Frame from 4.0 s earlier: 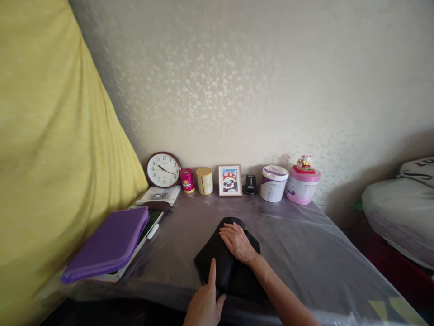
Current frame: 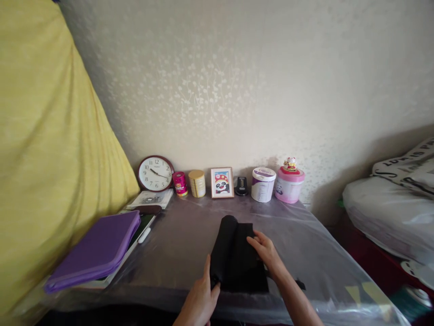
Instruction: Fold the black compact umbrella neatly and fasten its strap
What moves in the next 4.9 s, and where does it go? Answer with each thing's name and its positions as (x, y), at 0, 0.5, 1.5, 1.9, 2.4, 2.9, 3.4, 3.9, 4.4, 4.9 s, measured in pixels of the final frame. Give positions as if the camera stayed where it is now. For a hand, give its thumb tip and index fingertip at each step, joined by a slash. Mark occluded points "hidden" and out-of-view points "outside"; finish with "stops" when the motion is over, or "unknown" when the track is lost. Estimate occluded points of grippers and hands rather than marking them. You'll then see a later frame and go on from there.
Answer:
left hand: (217, 279)/(206, 254) (215, 284)/(208, 262) (215, 292)/(212, 261) (215, 292)/(212, 258) (215, 289)/(208, 262) (216, 289)/(208, 263) (215, 289)/(207, 264) (215, 290)/(208, 264) (217, 286)/(209, 256) (216, 288)/(210, 259)
right hand: (248, 237)/(248, 232) (215, 230)/(218, 222) (214, 253)/(207, 254) (222, 226)/(218, 229) (246, 220)/(247, 218) (257, 247)/(256, 245) (239, 236)/(237, 235) (217, 236)/(220, 227) (213, 238)/(211, 243) (218, 254)/(210, 253)

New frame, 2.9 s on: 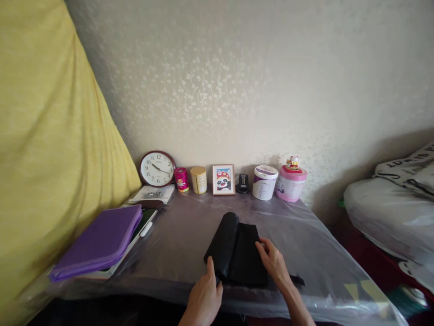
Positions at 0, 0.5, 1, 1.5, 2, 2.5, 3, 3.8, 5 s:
right hand: (258, 243)/(257, 242) (241, 233)/(239, 231) (219, 232)/(222, 223) (215, 234)/(213, 239) (220, 249)/(212, 248) (223, 220)/(219, 222) (258, 224)/(256, 223) (252, 232)/(250, 231) (213, 226)/(214, 215)

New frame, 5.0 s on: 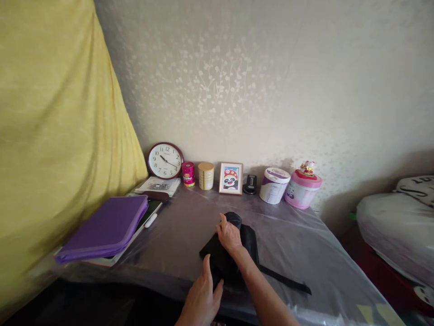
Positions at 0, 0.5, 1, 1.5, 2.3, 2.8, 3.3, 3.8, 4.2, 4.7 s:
right hand: (218, 226)/(220, 215) (220, 237)/(214, 233) (225, 225)/(220, 224) (247, 216)/(244, 214) (251, 236)/(249, 240) (238, 224)/(237, 224) (226, 223)/(227, 220) (220, 223)/(221, 220) (215, 236)/(215, 226) (218, 256)/(211, 253)

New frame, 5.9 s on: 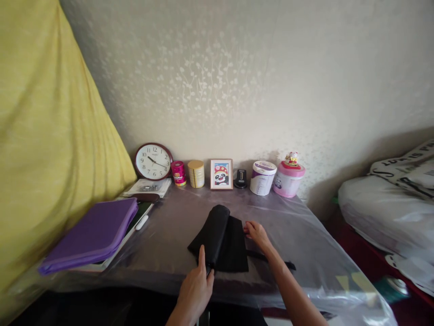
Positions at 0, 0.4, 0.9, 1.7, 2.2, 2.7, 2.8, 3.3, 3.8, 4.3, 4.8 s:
right hand: (248, 223)/(243, 225) (241, 226)/(238, 225) (230, 221)/(229, 219) (208, 223)/(211, 217) (207, 224)/(207, 219) (209, 247)/(201, 244) (209, 241)/(202, 238) (213, 210)/(210, 208) (243, 224)/(239, 224) (230, 225)/(230, 222) (217, 220)/(219, 213)

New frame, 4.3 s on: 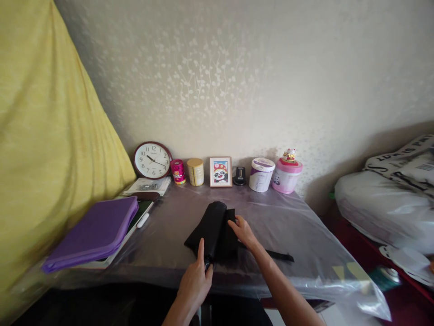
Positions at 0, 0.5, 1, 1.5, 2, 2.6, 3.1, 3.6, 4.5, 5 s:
right hand: (230, 221)/(230, 217) (217, 216)/(219, 209) (211, 216)/(209, 214) (207, 227)/(205, 228) (210, 227)/(205, 219) (231, 215)/(231, 210) (224, 219)/(223, 213) (218, 217)/(219, 211) (224, 217)/(222, 211) unknown

